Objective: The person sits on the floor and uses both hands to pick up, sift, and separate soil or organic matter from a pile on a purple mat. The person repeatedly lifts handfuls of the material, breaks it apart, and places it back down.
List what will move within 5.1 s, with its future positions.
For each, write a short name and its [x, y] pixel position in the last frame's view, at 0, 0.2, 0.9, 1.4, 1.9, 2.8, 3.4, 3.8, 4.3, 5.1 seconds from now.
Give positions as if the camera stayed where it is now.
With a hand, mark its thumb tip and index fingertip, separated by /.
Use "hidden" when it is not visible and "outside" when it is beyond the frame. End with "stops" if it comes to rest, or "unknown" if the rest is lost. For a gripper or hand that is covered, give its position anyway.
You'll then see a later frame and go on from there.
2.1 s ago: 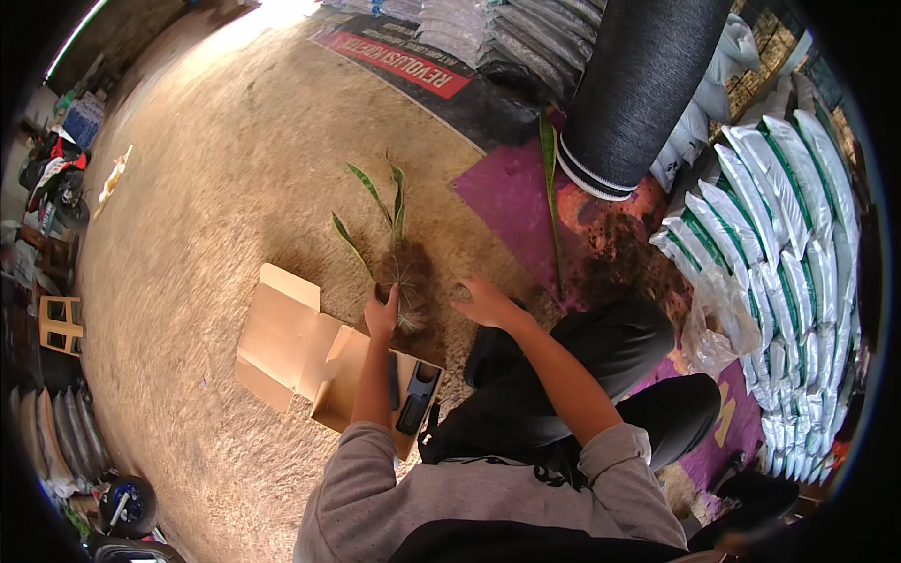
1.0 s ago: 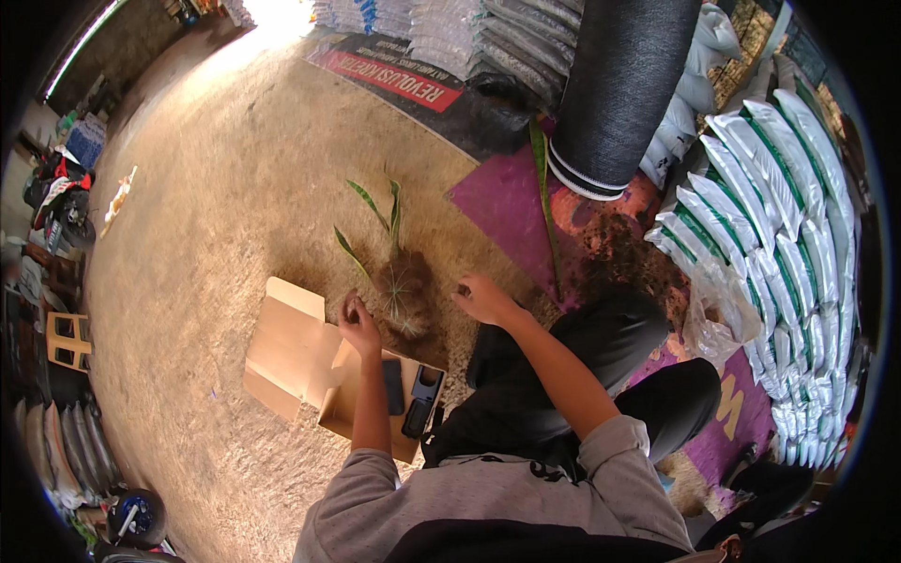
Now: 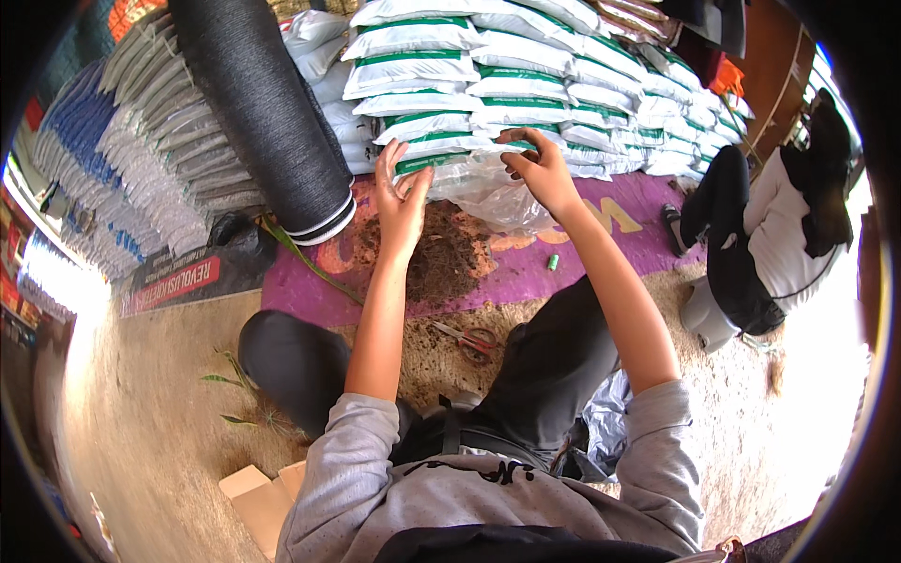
pile of dark soil and coconut fibre: [439, 256] [439, 256] [439, 256] [414, 258] [402, 211] [412, 256] [418, 245] [408, 249] [417, 261] [420, 254]
left hand: [425, 169]/[395, 141] [398, 173]/[370, 152] [385, 271]/[370, 272] [379, 278]/[367, 279] [383, 277]/[373, 278] [372, 283]/[362, 284] [388, 274]/[378, 275] [383, 277]/[373, 279] [381, 284]/[373, 286] [364, 293]/[354, 297]
right hand: [504, 159]/[501, 145] [490, 152]/[488, 142] [447, 251]/[429, 224] [426, 220]/[421, 216] [402, 168]/[399, 163] [443, 246]/[432, 242] [428, 161]/[422, 152] [406, 236]/[396, 221] [429, 230]/[431, 228] [438, 292]/[422, 268]

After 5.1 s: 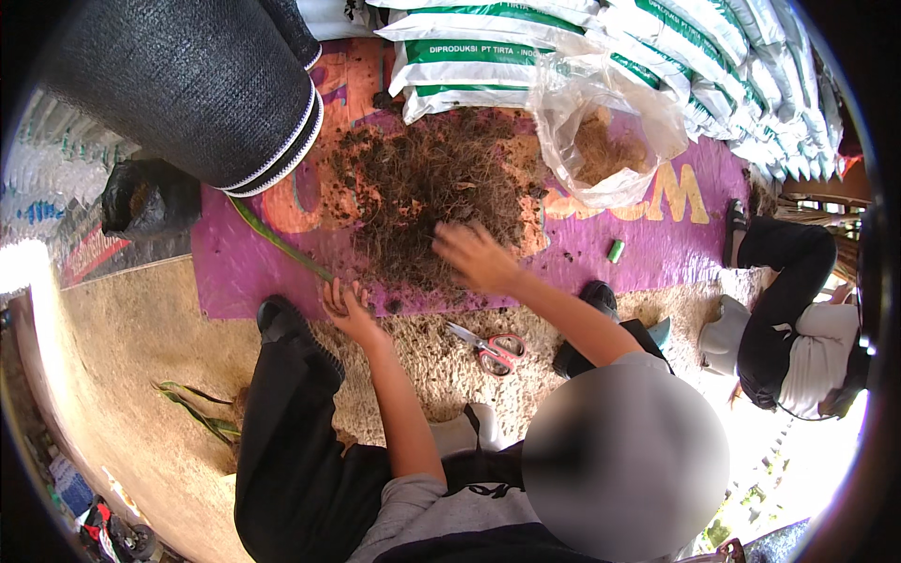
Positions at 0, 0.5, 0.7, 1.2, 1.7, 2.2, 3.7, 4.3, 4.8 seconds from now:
left hand: [343, 287]/[326, 284] [335, 292]/[321, 288] [337, 291]/[322, 288] [337, 290]/[323, 286] [343, 285]/[329, 279] [341, 288]/[327, 281] [392, 244]/[360, 228] [354, 271]/[341, 262] [348, 270]/[341, 262]
right hand: [457, 280]/[436, 243] [451, 230]/[432, 219] [460, 174]/[458, 165] [469, 225]/[457, 204] [449, 215]/[432, 193] [496, 173]/[494, 144] [491, 99]/[485, 93] [446, 187]/[439, 182] [409, 131]/[392, 103]

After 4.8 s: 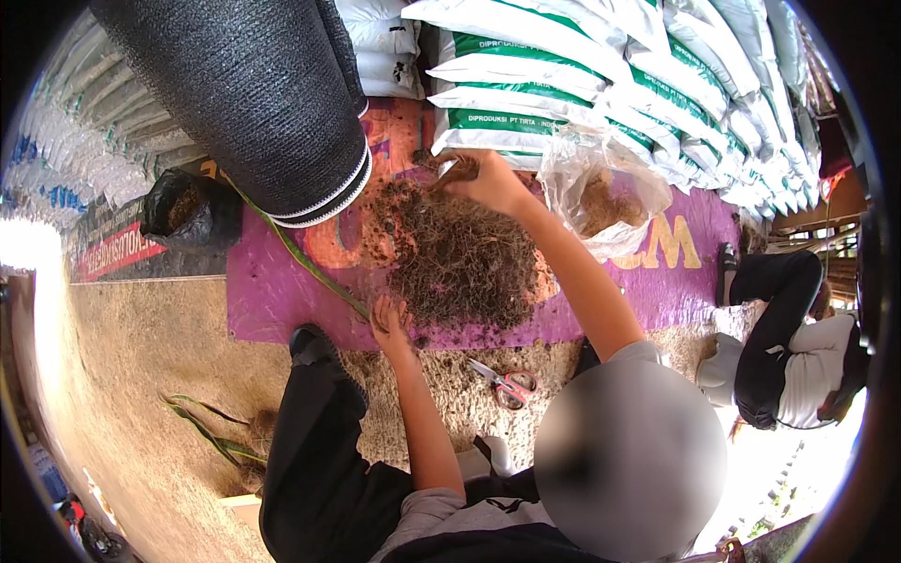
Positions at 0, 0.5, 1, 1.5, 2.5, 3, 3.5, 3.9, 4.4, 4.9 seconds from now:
pile of dark soil and coconut fibre: [459, 256] [453, 253] [464, 249] [466, 244] [457, 256] [469, 249] [450, 255] [459, 251] [486, 263] [503, 285]
clump of brown coconut fibre: [453, 175] [429, 244] [456, 281] [471, 292] [511, 199] [530, 182] [487, 199] [506, 191] [539, 182] [538, 168]
left hand: [390, 302]/[380, 296] [392, 305]/[382, 296] [407, 298]/[396, 284] [448, 301]/[451, 289] [423, 297]/[406, 283] [413, 294]/[399, 285] [397, 302]/[385, 292] [393, 301]/[382, 292] [437, 263]/[425, 248] [522, 190]/[494, 160]
right hand: [456, 186]/[443, 161] [421, 258]/[414, 231] [459, 300]/[437, 276] [475, 309]/[453, 283] [523, 222]/[523, 210] [528, 168]/[529, 159] [498, 214]/[492, 196] [515, 195]/[516, 184] [553, 181]/[533, 164] [568, 177]/[556, 161]

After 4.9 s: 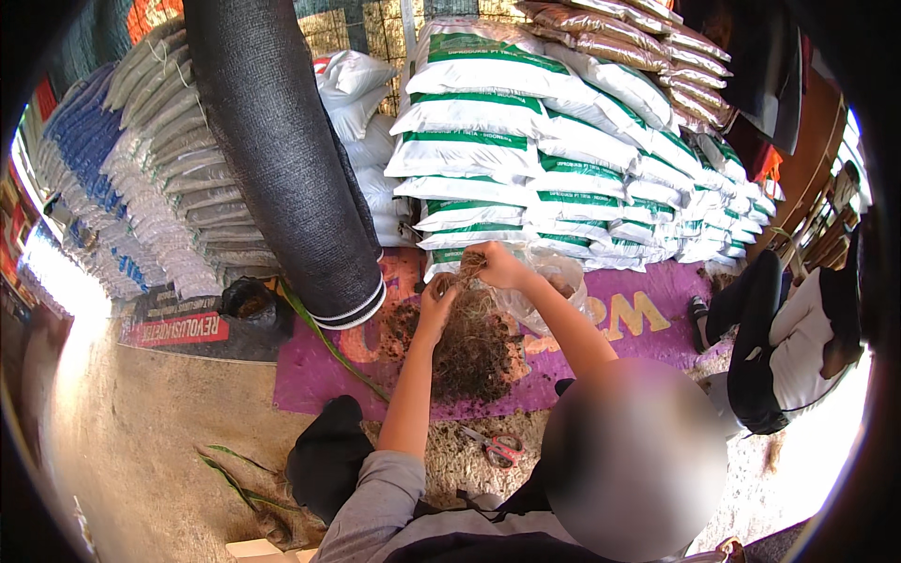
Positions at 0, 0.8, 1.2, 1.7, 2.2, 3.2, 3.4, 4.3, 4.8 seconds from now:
clump of brown coconut fibre: [465, 270] [506, 227] [501, 228] [464, 286] [460, 286] [504, 244] [452, 315] [407, 389] [397, 407]
left hand: [458, 284]/[448, 274] [430, 293]/[421, 289] [424, 298]/[420, 293] [428, 320]/[416, 311] [416, 326]/[425, 315] [428, 304]/[407, 294] [469, 326]/[435, 297] [392, 376]/[402, 364] [378, 399]/[381, 395]
right hand: [477, 270]/[469, 263] [496, 231]/[492, 226] [491, 240]/[496, 230] [450, 280]/[449, 275] [450, 272]/[445, 269] [491, 243]/[491, 237] [451, 307]/[451, 298] [411, 371]/[407, 362] [430, 402]/[423, 392]

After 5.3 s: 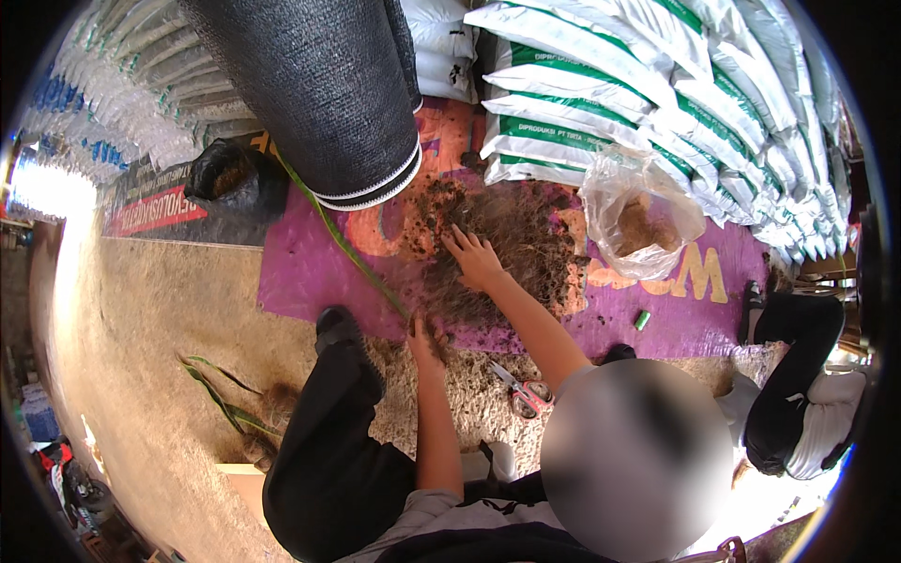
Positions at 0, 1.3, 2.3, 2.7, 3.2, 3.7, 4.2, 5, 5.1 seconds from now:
clump of brown coconut fibre: [434, 335] [414, 336] [457, 309] [470, 298] [475, 303] [438, 306] [413, 330] [399, 342] [405, 339]
left hand: [418, 311]/[422, 307] [400, 314]/[405, 309] [457, 294]/[458, 287] [479, 293]/[472, 284] [482, 297]/[475, 290] [450, 293]/[436, 286] [395, 313]/[399, 309] [377, 324]/[378, 321] [381, 322]/[383, 318]
right hand: [464, 271]/[451, 242] [427, 227]/[413, 208] [519, 255]/[520, 239] [488, 294]/[486, 280] [498, 302]/[500, 283] [523, 279]/[525, 264] [513, 239]/[511, 219] [503, 244]/[511, 226] [524, 220]/[538, 205]

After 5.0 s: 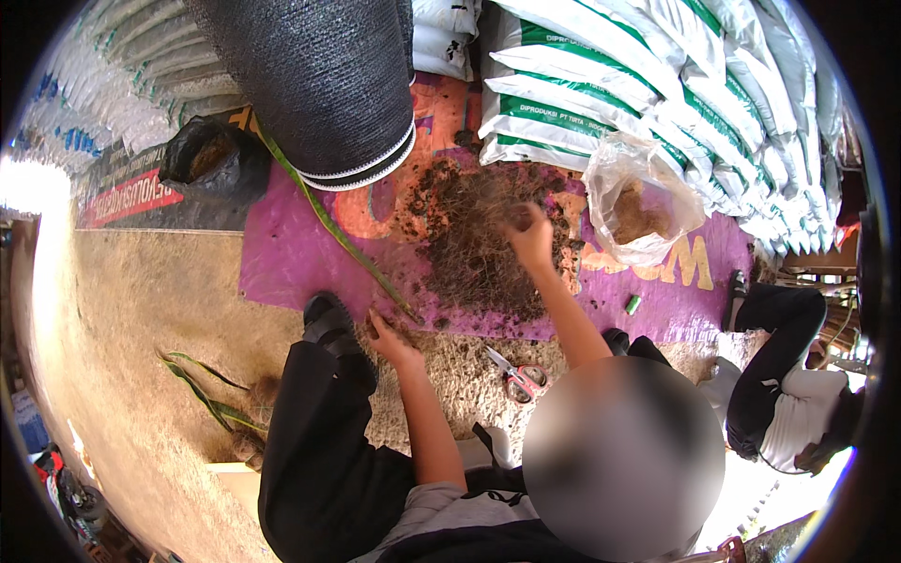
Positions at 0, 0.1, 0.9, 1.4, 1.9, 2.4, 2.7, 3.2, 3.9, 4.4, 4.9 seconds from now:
pile of dark soil and coconut fibre: [486, 239] [485, 240] [492, 239] [492, 241] [493, 234] [510, 239] stops
clump of brown coconut fibre: [393, 329] [398, 326] [410, 313] [409, 313] [406, 318] [421, 313] [419, 298] [458, 283] [436, 275] [485, 278] [437, 284]
left hand: [369, 311]/[370, 308] [374, 309]/[375, 305] [392, 299]/[393, 295] [392, 296]/[393, 292] [383, 300]/[384, 297] [402, 294]/[405, 292] [429, 279]/[428, 277] [479, 276]/[468, 266] [452, 267]/[433, 256] [496, 281]/[482, 262] [453, 277]/[430, 261]
right hand: [502, 228]/[511, 210] [526, 205]/[540, 190] [536, 223]/[533, 205] [520, 208]/[513, 181] [492, 259]/[488, 244] [532, 228]/[532, 216] [517, 233]/[513, 219] [491, 259]/[487, 251] [595, 189]/[598, 180] [510, 244]/[510, 233] [556, 209]/[557, 191]

